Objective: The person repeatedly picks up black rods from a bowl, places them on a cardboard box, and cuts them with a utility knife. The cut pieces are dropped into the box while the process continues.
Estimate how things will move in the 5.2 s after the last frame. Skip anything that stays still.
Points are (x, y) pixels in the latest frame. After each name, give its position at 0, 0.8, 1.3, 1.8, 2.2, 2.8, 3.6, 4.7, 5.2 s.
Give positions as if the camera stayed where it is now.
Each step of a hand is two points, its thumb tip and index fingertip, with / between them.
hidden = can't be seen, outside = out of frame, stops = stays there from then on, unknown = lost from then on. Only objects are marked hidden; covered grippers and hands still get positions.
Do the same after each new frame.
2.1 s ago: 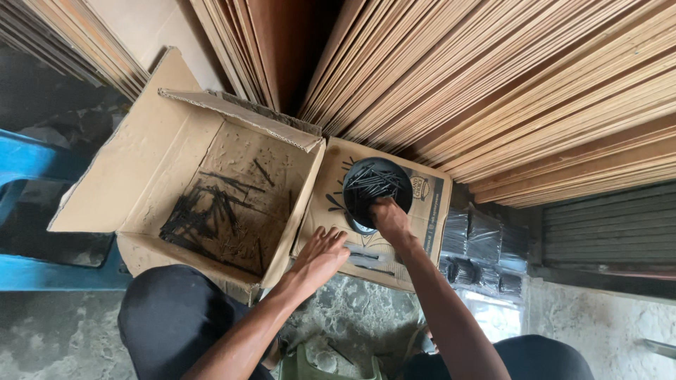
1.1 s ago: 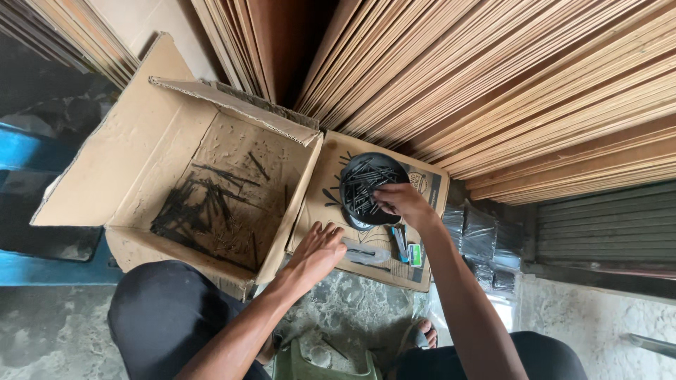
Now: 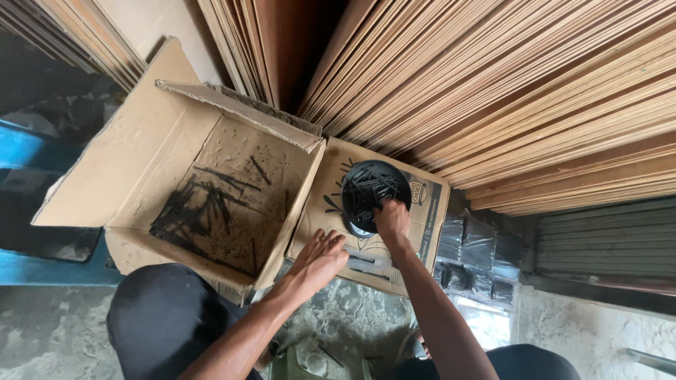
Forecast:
bunch of black rods: (380, 204) (391, 259) (356, 256) hidden hidden hidden hidden hidden hidden
left hand: (330, 264)/(335, 264) (333, 252)/(332, 254) (337, 252)/(331, 258) (335, 254)/(333, 258) (338, 258)/(335, 263) (342, 261)/(338, 263) (335, 258)/(335, 258) (338, 260)/(335, 265) (331, 257)/(330, 263)
right hand: (374, 211)/(377, 209) (374, 258)/(377, 251) (373, 266)/(371, 268) (381, 271)/(382, 280) (381, 253)/(380, 258) (368, 204)/(373, 202) (356, 210)/(366, 212) (370, 213)/(385, 211) (374, 212)/(379, 211)

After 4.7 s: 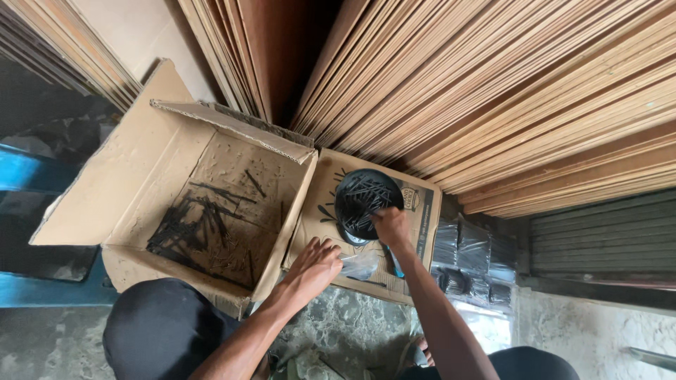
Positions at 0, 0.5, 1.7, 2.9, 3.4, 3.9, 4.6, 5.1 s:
bunch of black rods: hidden (375, 214) (372, 257) (356, 262) hidden hidden hidden hidden
left hand: (332, 268)/(330, 273) (326, 266)/(325, 271) (325, 264)/(319, 267) (331, 257)/(327, 260) (327, 258)/(325, 259) (332, 264)/(334, 268) stops
right hand: (363, 221)/(378, 218) (368, 220)/(372, 218) (365, 259)/(364, 250) (367, 272)/(369, 273) (355, 282)/(371, 278) (376, 285)/(378, 290) (363, 213)/(368, 219) (376, 218)/(374, 212)

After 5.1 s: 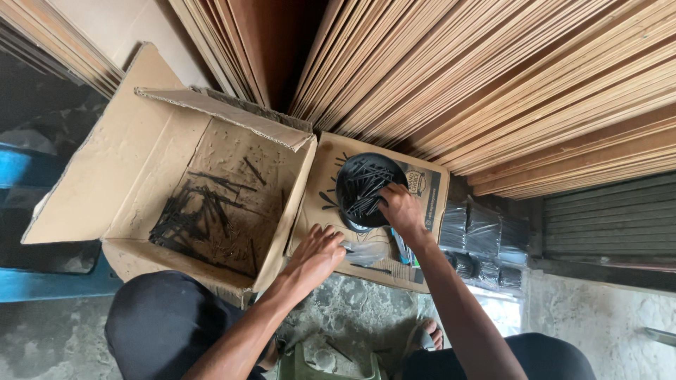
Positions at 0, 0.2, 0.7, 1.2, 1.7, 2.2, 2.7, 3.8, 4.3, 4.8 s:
clear plastic bag: (362, 252) (364, 251) (363, 251) (365, 252) (364, 252) (363, 252) (360, 259) (350, 261) (351, 259) (359, 262)
bunch of black rods: hidden hidden hidden hidden hidden (393, 197) (391, 249) (362, 257) hidden hidden
left hand: (341, 258)/(333, 263) (342, 257)/(335, 261) (340, 257)/(334, 261) (347, 255)/(344, 252) (341, 259)/(338, 259) (340, 254)/(332, 258) (336, 255)/(329, 261) (333, 252)/(329, 257) (334, 249)/(326, 255) (340, 254)/(337, 257)
right hand: (378, 204)/(377, 198) (370, 198)/(365, 195) (363, 205)/(360, 200) (362, 210)/(357, 208) (363, 209)/(358, 206) (386, 202)/(386, 196) (379, 251)/(380, 242) (366, 262)/(360, 259) (346, 275)/(356, 259) (381, 266)/(371, 267)

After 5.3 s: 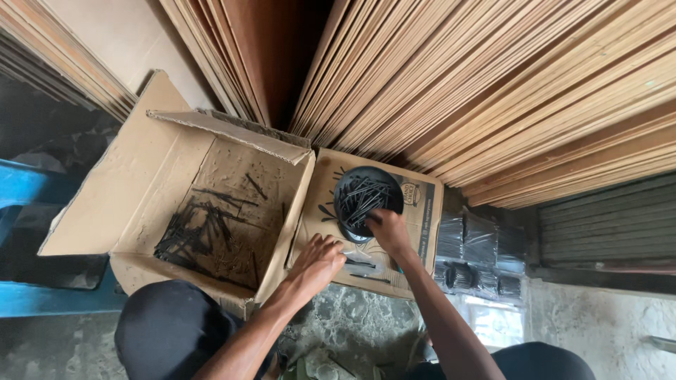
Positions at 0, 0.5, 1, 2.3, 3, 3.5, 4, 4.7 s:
bunch of black rods: hidden hidden hidden (377, 201) (372, 249) (351, 260) (353, 263) hidden
right hand: (363, 222)/(366, 217) (364, 211)/(374, 215) (382, 218)/(382, 220) (373, 217)/(375, 216) (369, 250)/(369, 242) (362, 265)/(362, 266) (366, 266)/(364, 268) (374, 278)/(374, 281)

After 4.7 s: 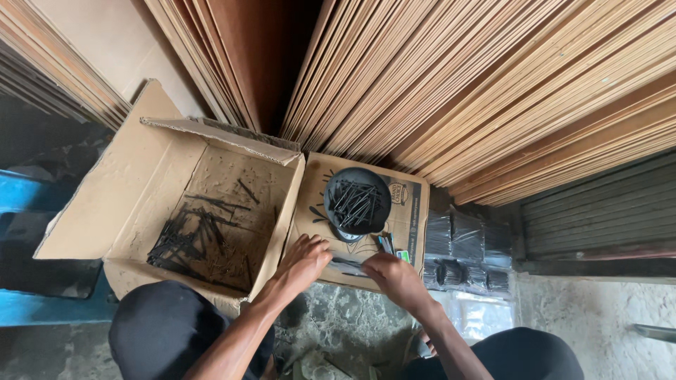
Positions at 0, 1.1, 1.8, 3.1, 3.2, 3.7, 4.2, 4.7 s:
bunch of black rods: hidden (353, 207) (370, 235) hidden hidden hidden hidden hidden
right hand: (365, 270)/(364, 274) (351, 216)/(348, 216) (366, 238)/(369, 232) (360, 276)/(364, 283) (362, 269)/(362, 266) (341, 208)/(353, 213) (358, 220)/(363, 223) (378, 190)/(381, 189)

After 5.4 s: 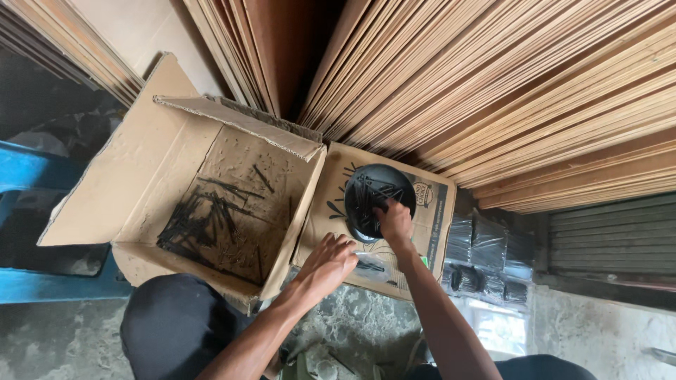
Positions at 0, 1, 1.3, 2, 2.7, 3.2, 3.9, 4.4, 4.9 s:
clear plastic bag: (372, 266) (361, 271) (359, 272) (369, 273) (369, 270) (370, 271) (368, 274) (368, 269) (368, 265)
bunch of black rods: (381, 206) (375, 265) (360, 265) hidden hidden hidden hidden hidden hidden
bunch of black rods: hidden hidden hidden hidden hidden hidden hidden (378, 207) (392, 247)
right hand: (376, 210)/(383, 208) (372, 270)/(370, 263) (372, 269)/(374, 272) (390, 260)/(389, 254) (362, 208)/(371, 209) (383, 222)/(389, 225) (380, 202)/(384, 198) (371, 212)/(376, 212) (398, 244)/(397, 244)

